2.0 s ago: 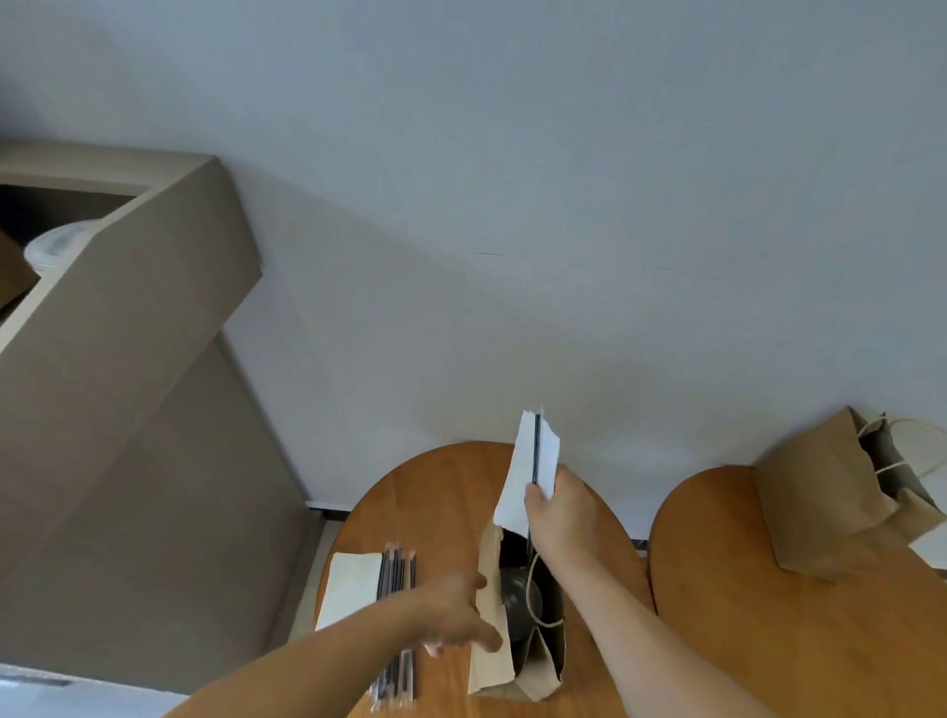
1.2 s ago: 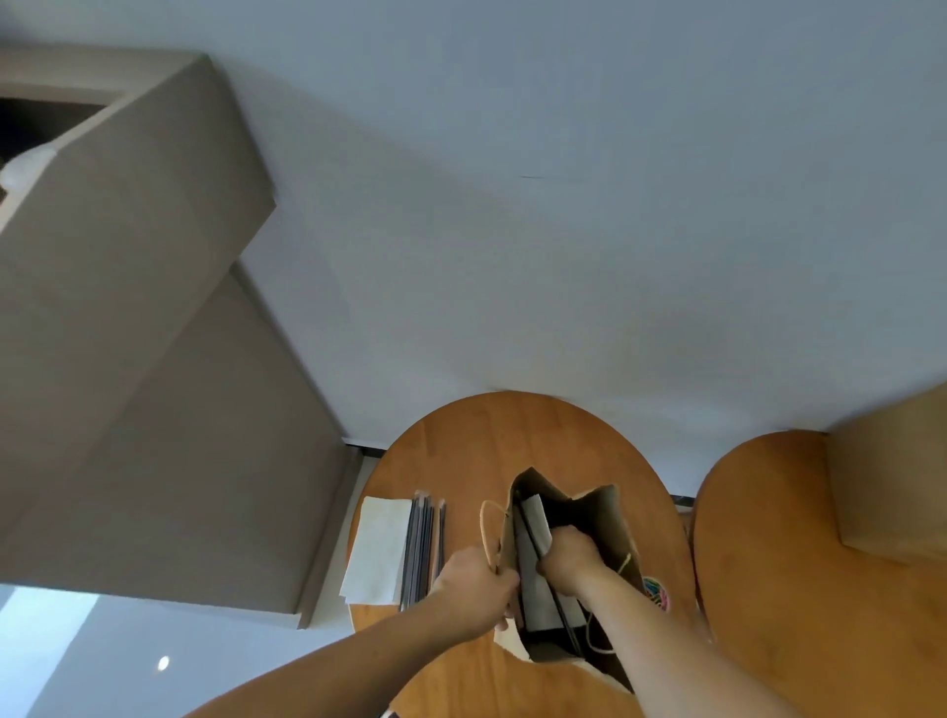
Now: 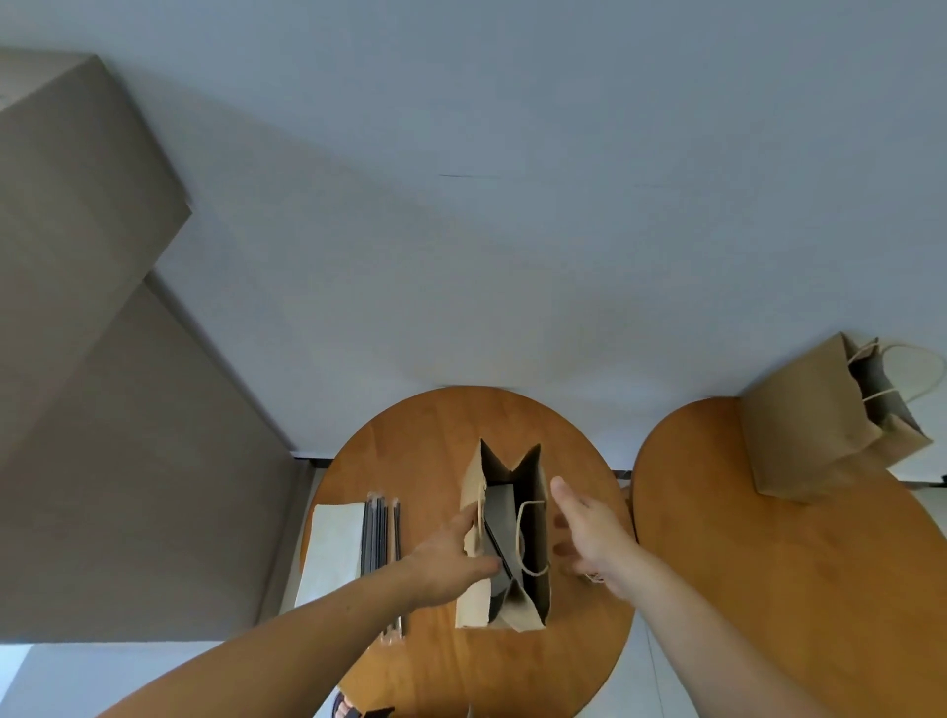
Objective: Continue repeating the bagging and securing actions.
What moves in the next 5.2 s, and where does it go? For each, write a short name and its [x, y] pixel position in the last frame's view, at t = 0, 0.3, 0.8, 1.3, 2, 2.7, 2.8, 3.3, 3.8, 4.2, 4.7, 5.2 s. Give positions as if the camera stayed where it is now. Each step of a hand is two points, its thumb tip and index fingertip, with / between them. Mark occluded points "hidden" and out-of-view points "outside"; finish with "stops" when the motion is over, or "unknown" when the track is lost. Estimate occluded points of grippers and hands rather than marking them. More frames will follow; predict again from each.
brown paper bag: [505, 540] [493, 529] [499, 555] [516, 536] [527, 525] [526, 531] [526, 530] [525, 531] [525, 532] [527, 531] [518, 536] [511, 545]
blue paper clip: hidden hidden hidden hidden hidden hidden hidden hidden hidden hidden [588, 508] [538, 485]
left hand: [506, 563]/[482, 506] [530, 593]/[538, 537] [484, 517]/[483, 537] [493, 499]/[473, 514] [488, 492]/[471, 515] [487, 496]/[476, 513] [487, 496]/[476, 515] [488, 496]/[472, 520] [489, 500]/[473, 526] [488, 499]/[475, 520] [488, 498]/[473, 518] [487, 498]/[467, 520]
right hand: [553, 477]/[552, 494] [514, 487]/[483, 525] [536, 509]/[527, 461] [540, 498]/[542, 499] [596, 560]/[603, 571] [593, 560]/[608, 570] [592, 557]/[608, 570] [602, 554]/[600, 564] [603, 557]/[604, 554] [601, 562]/[606, 555] [588, 515]/[589, 511] [548, 487]/[561, 492]

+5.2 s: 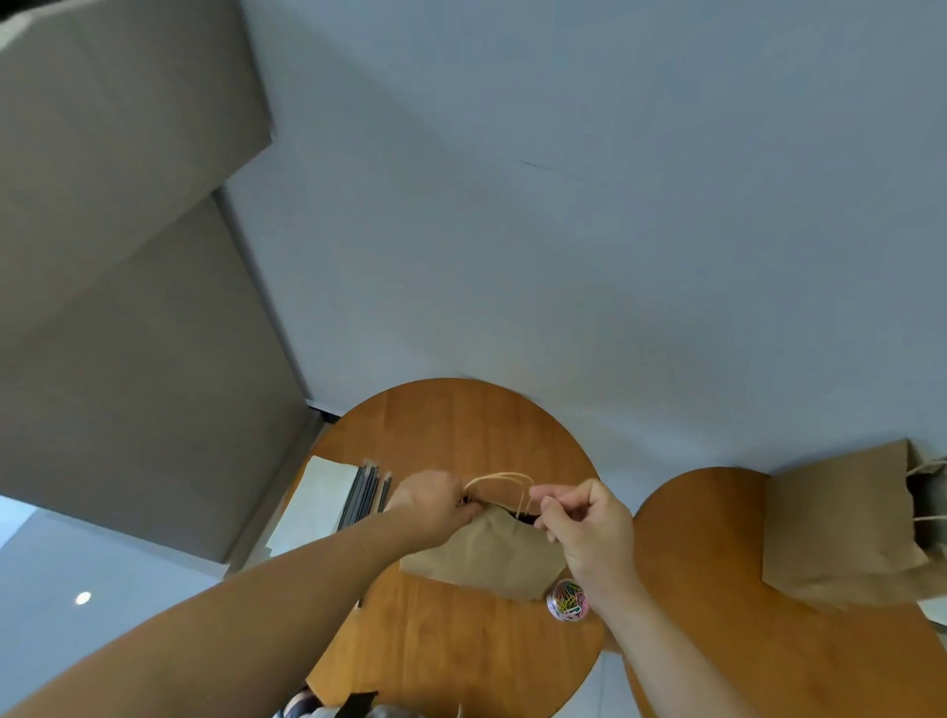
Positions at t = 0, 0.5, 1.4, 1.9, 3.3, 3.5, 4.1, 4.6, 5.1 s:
brown paper bag: [488, 552] [475, 556] [475, 553] [476, 547] [474, 548] [477, 549] [490, 544] [485, 524] [440, 380]
blue paper clip: [533, 500] [494, 504] [495, 494] [499, 493] [495, 503] [495, 503] [497, 515] [498, 479] [459, 298]
left hand: [478, 498]/[451, 514] [481, 498]/[464, 512] [486, 492]/[488, 499] [486, 492]/[486, 504] [485, 491]/[483, 498] [486, 493]/[484, 499] [431, 533]/[435, 479] [423, 489]/[411, 511] [351, 321]/[359, 335]
right hand: [542, 506]/[554, 515] [501, 510]/[501, 502] [495, 490]/[496, 490] [503, 485]/[501, 483] [497, 498]/[503, 500] [497, 496]/[501, 499] [543, 539]/[575, 487] [555, 499]/[555, 507] [550, 330]/[548, 337]

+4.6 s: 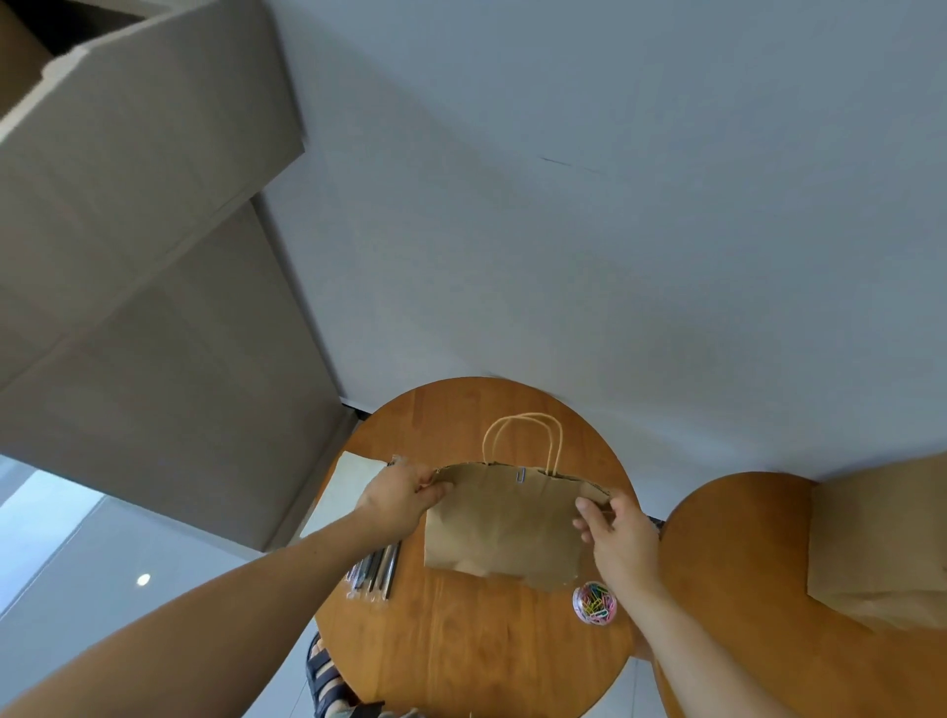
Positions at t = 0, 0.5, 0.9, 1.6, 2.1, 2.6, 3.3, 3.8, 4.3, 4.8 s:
brown paper bag: [507, 521] [461, 377] [342, 158] outside outside outside outside stops
blue paper clip: [521, 477] [476, 296] outside hidden outside outside outside hidden hidden hidden
brown paper bag: [880, 543] [880, 543] [880, 543] [880, 543] [880, 543] [880, 543] [880, 543] [880, 543] [880, 543] outside
left hand: [446, 485]/[435, 506] [373, 320]/[380, 333] [130, 3]/[182, 63] unknown
right hand: [578, 499]/[579, 507] [569, 328]/[566, 334] [512, 5]/[504, 6] outside outside outside outside [332, 118]/[375, 77] [632, 373]/[679, 329] outside

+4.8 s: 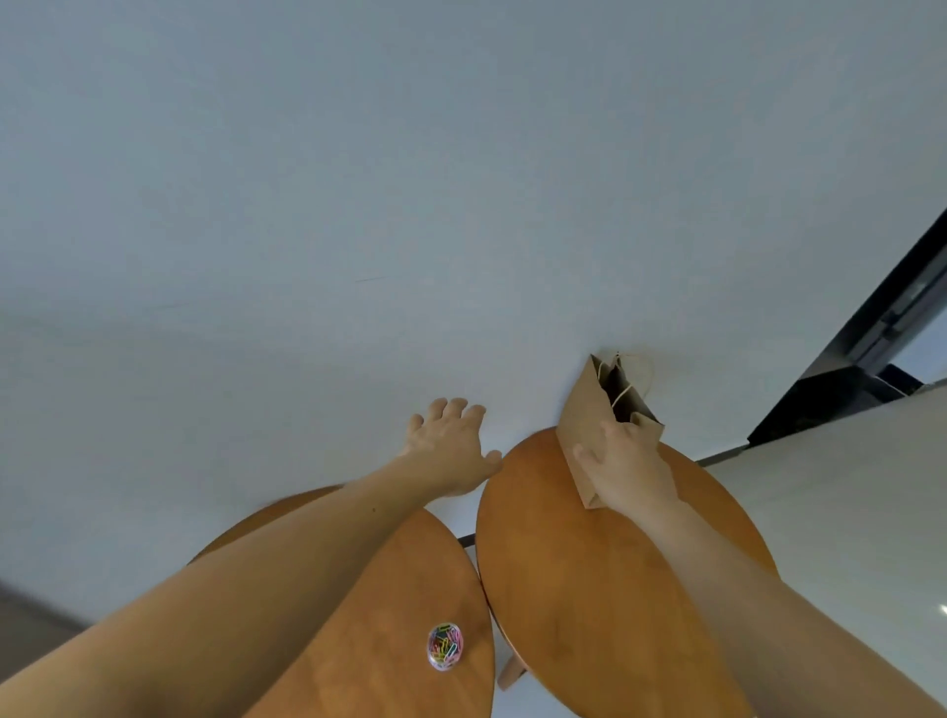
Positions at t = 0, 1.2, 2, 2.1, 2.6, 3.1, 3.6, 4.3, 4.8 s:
brown paper bag: [607, 422] [511, 435] outside outside [255, 661] [265, 653] [254, 673] stops
left hand: [498, 449]/[478, 403] [443, 481]/[414, 447] [248, 710]/[215, 683] [263, 713]/[224, 678] [200, 715]/outside [246, 677]/[215, 663] [241, 665]/[201, 586] outside outside
right hand: [579, 442]/[595, 441] [548, 437]/[550, 448] [280, 712]/outside outside [308, 619]/[317, 612] [295, 643]/[325, 606] [263, 603]/[281, 540] outside outside

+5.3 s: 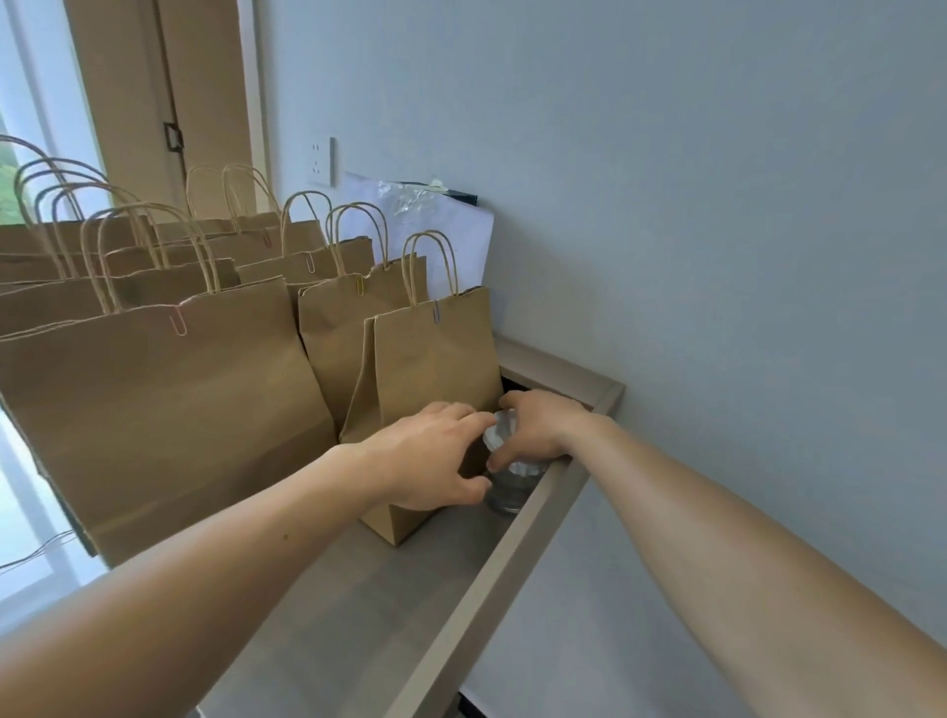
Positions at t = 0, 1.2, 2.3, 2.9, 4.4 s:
clear lidded plastic cup: [513, 462] outside outside outside outside
left hand: [492, 477]/[498, 404] outside outside outside outside
right hand: [484, 470]/[499, 411] outside outside outside outside

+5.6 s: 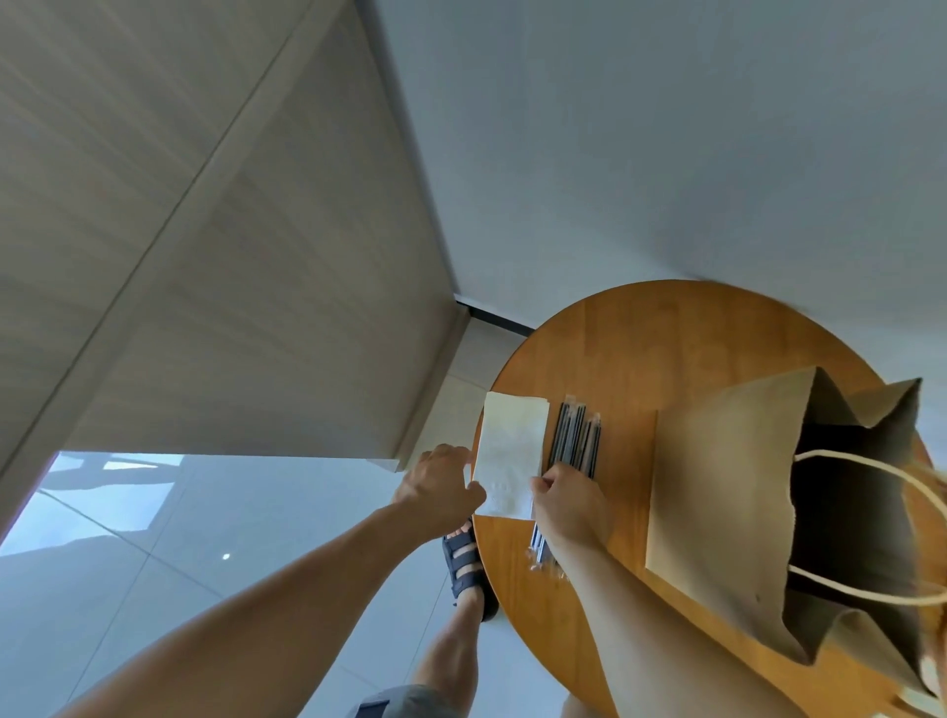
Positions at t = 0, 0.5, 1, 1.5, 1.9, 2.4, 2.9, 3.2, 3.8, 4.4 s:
white paper napkin: [511, 454] [511, 455] [510, 455] [520, 459] [531, 467] [525, 482] [595, 421] [674, 386] outside outside
wrapped black straw: hidden hidden hidden hidden [605, 441] [596, 492] [610, 421] [678, 415] outside outside
left hand: [479, 476]/[473, 446] [478, 476]/[474, 446] [476, 473]/[471, 444] [488, 464]/[480, 441] [522, 445]/[522, 442] [513, 453]/[519, 462] [572, 402]/[584, 417] [681, 375]/[674, 370] outside outside
right hand: [536, 469]/[542, 486] [532, 463]/[541, 481] [530, 463]/[540, 482] [537, 467]/[544, 464] [567, 468]/[570, 466] [588, 521]/[587, 525] [590, 472]/[602, 465] [645, 453]/[668, 451] outside outside

